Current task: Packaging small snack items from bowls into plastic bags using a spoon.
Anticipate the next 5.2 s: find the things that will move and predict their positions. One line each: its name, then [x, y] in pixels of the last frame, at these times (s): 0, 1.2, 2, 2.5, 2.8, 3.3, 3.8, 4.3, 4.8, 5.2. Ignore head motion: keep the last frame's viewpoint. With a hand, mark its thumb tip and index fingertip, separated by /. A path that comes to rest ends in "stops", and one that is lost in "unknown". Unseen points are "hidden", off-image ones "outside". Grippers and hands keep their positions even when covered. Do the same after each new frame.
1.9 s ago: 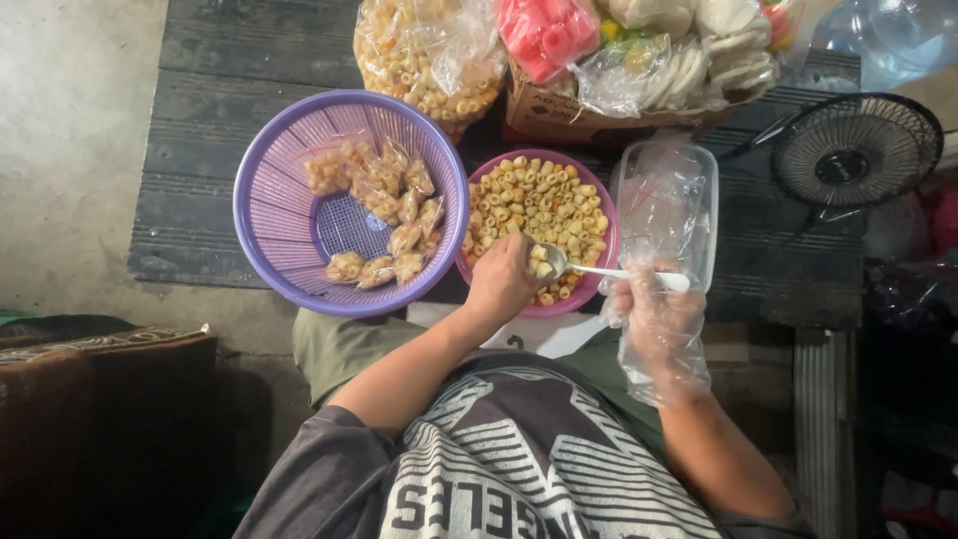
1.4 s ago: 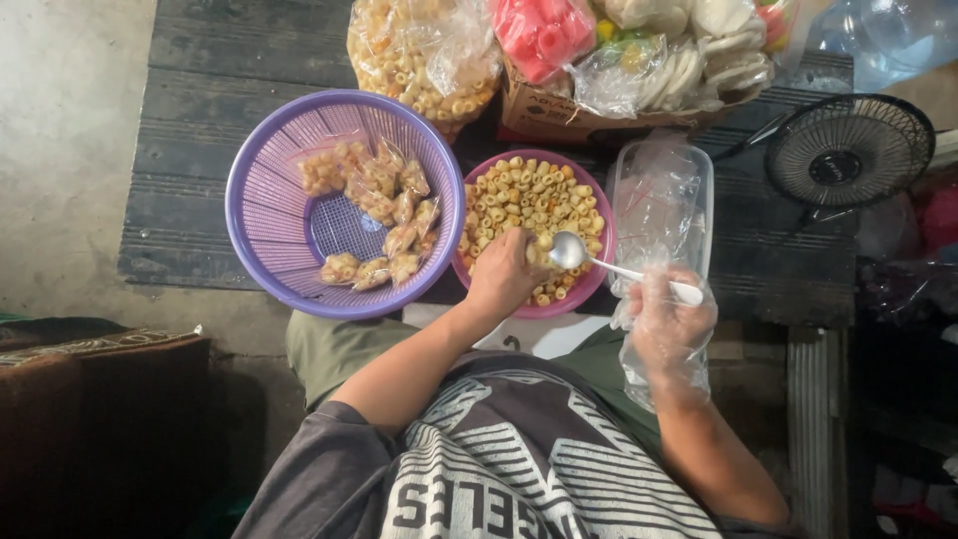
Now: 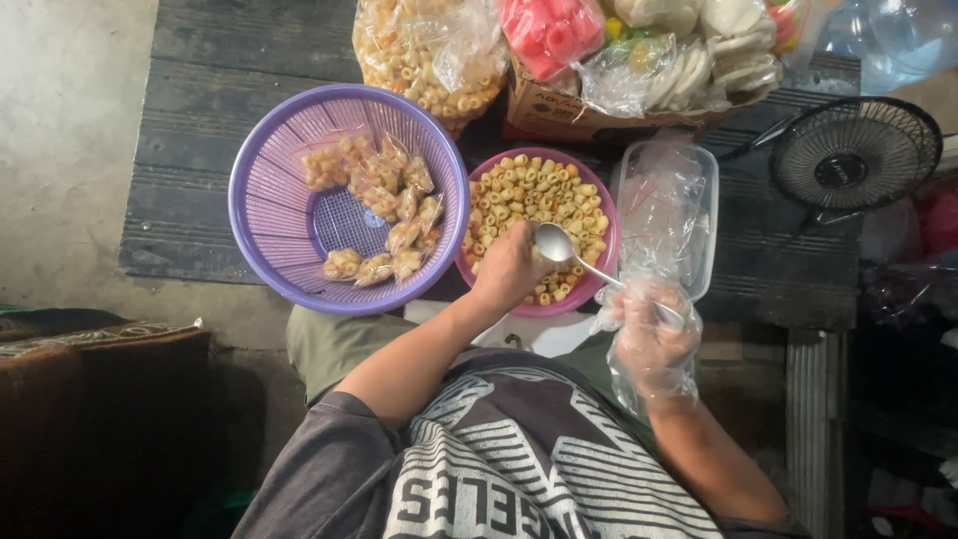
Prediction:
metal spoon: [596, 271] [610, 266] [625, 281] [622, 271] [595, 260] [582, 265] [579, 273] [579, 273] [579, 273] [587, 269]
small plastic bag of ring snacks: [536, 258] [509, 242] [514, 262] [515, 261] [517, 302] [515, 309] [512, 296] [552, 319] [499, 281] [481, 270]
left hand: [557, 270]/[540, 232] [531, 240]/[516, 216] [526, 280]/[520, 244] [533, 272]/[519, 241] [519, 269]/[526, 267] [532, 291]/[523, 292] [515, 266]/[518, 274] [569, 342]/[572, 280] [533, 285]/[515, 253] [507, 267]/[491, 245]
right hand: [622, 286]/[610, 304] [644, 271]/[630, 273] [653, 280]/[645, 297] [653, 279]/[640, 288] [616, 279]/[606, 277] [615, 287]/[603, 290] [582, 304]/[571, 324] [540, 296]/[535, 286] [619, 302]/[605, 304] [630, 300]/[626, 300]

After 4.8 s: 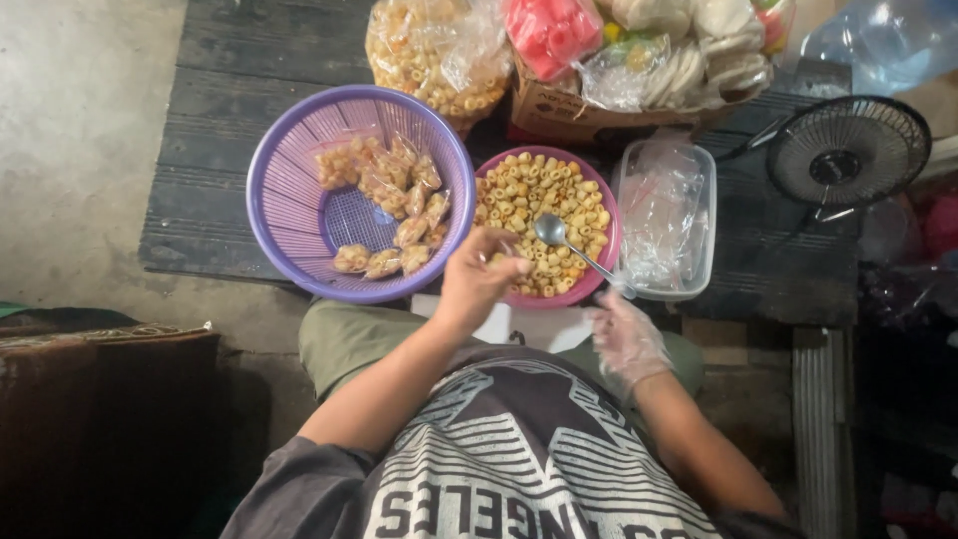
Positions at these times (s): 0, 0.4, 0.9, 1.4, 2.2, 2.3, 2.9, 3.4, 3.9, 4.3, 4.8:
metal spoon: [581, 256] [586, 251] [571, 225] [548, 247] [585, 255] [590, 253] [576, 261] [511, 200] [526, 227] [601, 233] [567, 221]
small plastic bag of ring snacks: [501, 264] [484, 254] [468, 257] [459, 261] [516, 269] [520, 270] [523, 271] [493, 287] [491, 296] stops
left hand: [534, 267]/[517, 237] [509, 250]/[494, 231] [486, 249]/[479, 237] [484, 252]/[475, 241] [542, 281]/[511, 257] [541, 282]/[512, 256] [542, 286]/[523, 252] [523, 303]/[498, 271] [518, 311]/[495, 283] stops
right hand: [619, 292]/[605, 295] [629, 289]/[626, 290] [594, 250]/[586, 243] [584, 273]/[578, 272] [636, 282]/[641, 280] [631, 286]/[635, 289] [614, 277]/[622, 282] [542, 250]/[539, 244] [554, 274]/[546, 259] [625, 269]/[617, 267] [587, 238]/[589, 246]

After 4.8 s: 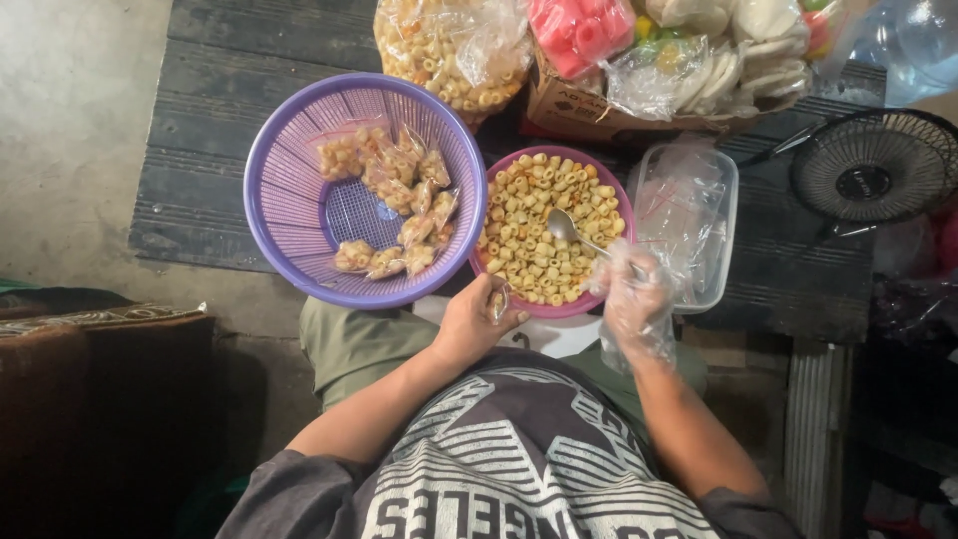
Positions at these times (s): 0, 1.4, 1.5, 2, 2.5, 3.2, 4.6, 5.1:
metal spoon: [591, 246] [607, 255] [612, 268] [632, 279] [657, 274] [571, 270] [559, 270] [559, 270]
small plastic bag of ring snacks: [498, 302] [524, 275] [532, 274] [549, 279] [555, 269] [547, 250] [553, 287] [561, 290]
left hand: [524, 317]/[503, 289] [548, 290]/[522, 263] [549, 286]/[524, 260] [555, 290]/[546, 264] [576, 287]/[556, 251] [546, 226]/[554, 230] [568, 306]/[565, 278] [559, 298]/[557, 290]
right hand: [604, 251]/[605, 259] [690, 251]/[676, 255] [700, 258]/[684, 263] [665, 260]/[670, 269] [688, 270]/[686, 274] [560, 320]/[566, 300] [547, 303]/[557, 296] [549, 270]/[548, 270]

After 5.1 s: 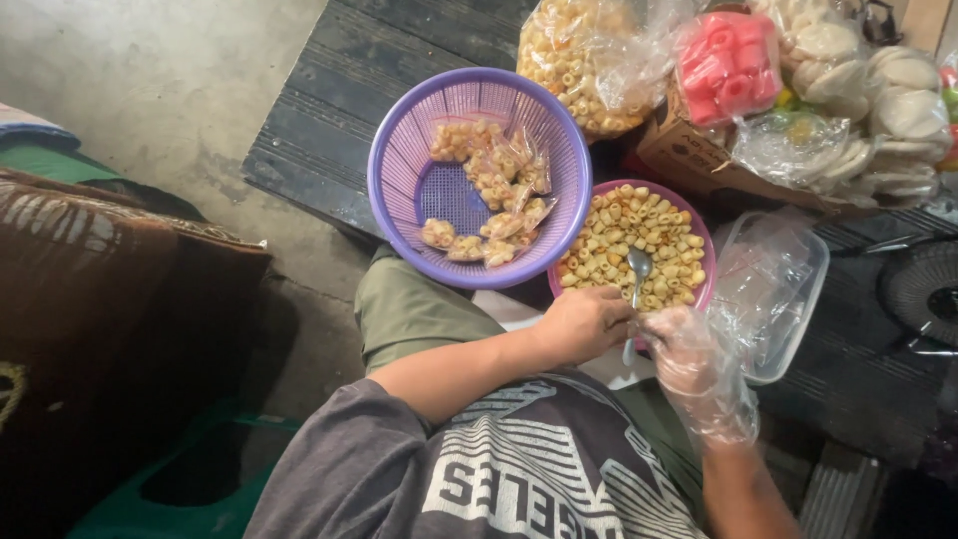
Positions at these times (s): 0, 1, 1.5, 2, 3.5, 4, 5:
small plastic bag of ring snacks: [633, 320] [482, 218] [483, 223] [467, 230] [477, 239] [474, 236] [469, 230]
left hand: [629, 327]/[629, 319] [475, 221]/[480, 217] [482, 213]/[476, 217] [475, 220]/[470, 226] [479, 245]/[478, 236] [480, 216]/[482, 211] [594, 312]/[612, 295]
right hand: [626, 298]/[624, 298] [691, 348]/[693, 347] [673, 340]/[679, 347] [674, 345]/[678, 353] [668, 345]/[673, 353] [712, 353]/[720, 357] [751, 317]/[772, 313]

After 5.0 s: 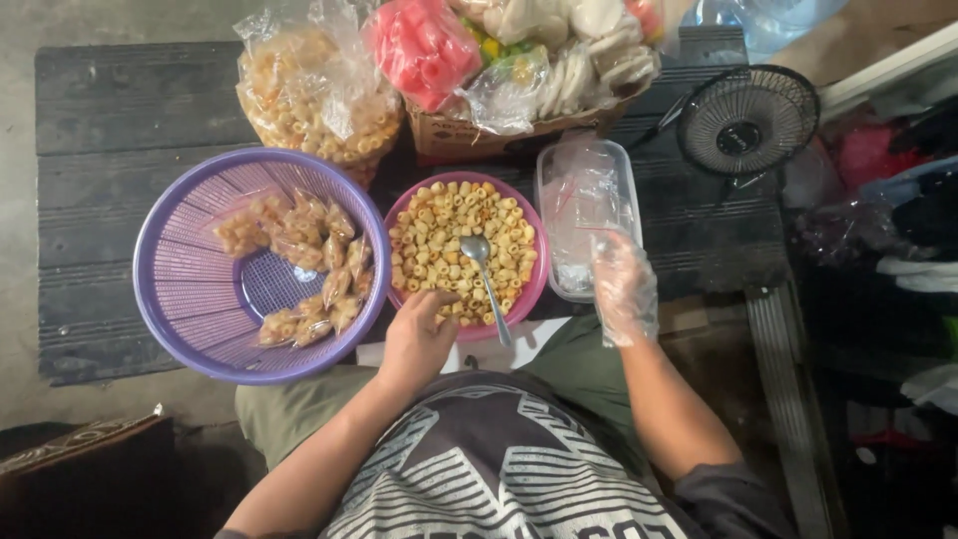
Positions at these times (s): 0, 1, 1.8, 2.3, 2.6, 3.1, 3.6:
empty clear plastic bag: hidden [613, 223] [573, 258] [507, 281] [501, 304] [498, 312] [505, 320]
left hand: [454, 321]/[459, 298] [480, 295]/[479, 276] [548, 314]/[513, 229] [523, 309]/[500, 257] [520, 342]/[510, 277] [506, 345]/[492, 282] [497, 336]/[493, 314]
right hand: [591, 245]/[606, 231] [597, 213]/[607, 213] [550, 278]/[569, 250] [526, 302]/[538, 284] [519, 318]/[526, 297] [485, 311]/[489, 318] [511, 322]/[515, 321]

